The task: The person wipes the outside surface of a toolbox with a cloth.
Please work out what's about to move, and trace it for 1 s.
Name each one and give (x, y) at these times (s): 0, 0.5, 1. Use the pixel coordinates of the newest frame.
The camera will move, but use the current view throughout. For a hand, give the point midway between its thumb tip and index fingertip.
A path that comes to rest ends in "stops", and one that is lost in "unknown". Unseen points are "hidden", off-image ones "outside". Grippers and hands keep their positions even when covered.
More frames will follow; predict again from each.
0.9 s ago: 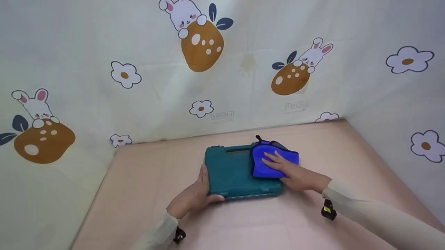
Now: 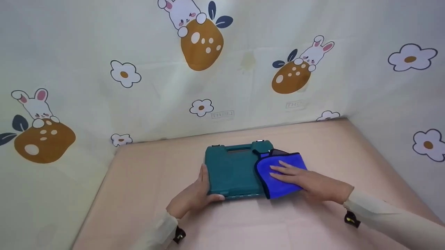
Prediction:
blue cloth with black trim: (282, 174) (305, 163) (309, 163)
right hand: (282, 184) (299, 170) (305, 172)

